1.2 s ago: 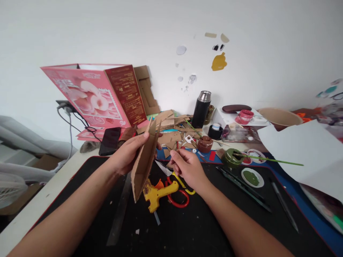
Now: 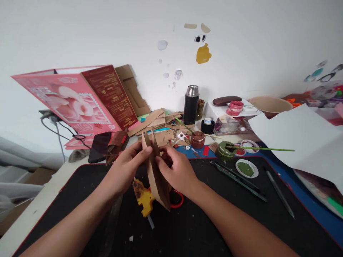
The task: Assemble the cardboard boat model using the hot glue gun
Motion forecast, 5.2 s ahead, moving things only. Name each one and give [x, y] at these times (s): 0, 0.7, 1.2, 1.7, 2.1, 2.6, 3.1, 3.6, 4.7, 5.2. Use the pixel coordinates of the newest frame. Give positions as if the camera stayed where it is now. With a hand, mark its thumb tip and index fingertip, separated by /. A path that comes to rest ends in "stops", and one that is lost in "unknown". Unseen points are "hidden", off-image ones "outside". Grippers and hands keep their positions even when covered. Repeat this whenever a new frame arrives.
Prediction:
cardboard boat model: [156, 173] [154, 175] [150, 176] [116, 152] [115, 151] [101, 147] [117, 156] [129, 168] [133, 182] [132, 171]
yellow hot glue gun: [144, 199] [144, 199] [144, 199] [143, 201] [145, 200] [136, 186] [170, 138] [172, 137] [173, 140] [169, 140]
left hand: [153, 146]/[158, 141] [150, 150]/[149, 148] [146, 149]/[144, 147] [107, 127]/[106, 124] [107, 126]/[105, 125] [90, 121]/[90, 118] [113, 130]/[119, 129] [142, 149]/[142, 142] [154, 153]/[150, 143] [146, 144]/[140, 137]
right hand: [157, 158]/[155, 152] [155, 159]/[156, 149] [153, 160]/[154, 151] [145, 206]/[147, 185] [157, 203]/[148, 194] [145, 193]/[140, 182] [168, 140]/[172, 148] [169, 138]/[171, 147] [164, 143]/[170, 150] [161, 143]/[167, 159]

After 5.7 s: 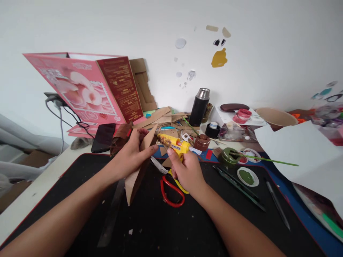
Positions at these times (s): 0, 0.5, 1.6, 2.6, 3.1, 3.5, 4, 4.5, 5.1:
cardboard boat model: [139, 167] [143, 168] [146, 167] [147, 167] stops
yellow hot glue gun: [176, 145] [177, 146] [179, 145] [180, 144] [181, 143] [181, 143] [183, 142] [185, 141] [187, 140]
right hand: [168, 149]/[174, 170] [166, 151]/[166, 159] [168, 151]/[167, 151] [170, 150]/[167, 151] [170, 150]/[168, 149] [171, 149]/[169, 151] [172, 149]/[170, 147] stops

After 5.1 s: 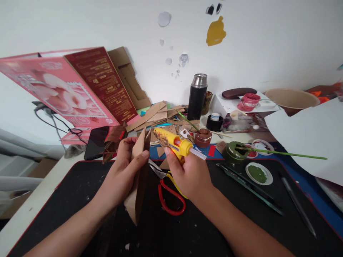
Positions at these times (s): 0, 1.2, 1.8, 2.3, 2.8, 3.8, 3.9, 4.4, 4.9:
cardboard boat model: [138, 178] [136, 176] [137, 176] [107, 149] [108, 155] [151, 186] [151, 187] [142, 192] [140, 192]
yellow hot glue gun: [176, 143] [168, 149] [166, 151] [164, 153] [141, 197] [156, 197] stops
left hand: [146, 148]/[141, 142] [146, 144]/[142, 138] [147, 145]/[141, 139] [103, 120]/[102, 122] [103, 121]/[111, 126] [158, 157]/[159, 147] [159, 158]/[159, 148] [152, 153]/[150, 153] [150, 152]/[147, 154]
right hand: [166, 149]/[166, 148] [161, 156]/[160, 154] [160, 156]/[162, 157] [158, 158]/[160, 160] [142, 211]/[147, 191] [163, 151]/[164, 154] [162, 151]/[164, 154] [156, 158]/[159, 159] [154, 159]/[159, 155]

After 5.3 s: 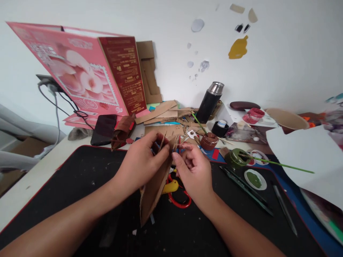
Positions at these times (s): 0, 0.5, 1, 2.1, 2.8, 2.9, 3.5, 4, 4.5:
left hand: [170, 145]/[166, 147] [174, 140]/[170, 144] [174, 138]/[172, 142] [173, 140]/[171, 144] [172, 141]/[170, 144] [172, 142]/[170, 145] [174, 143]/[171, 144] stops

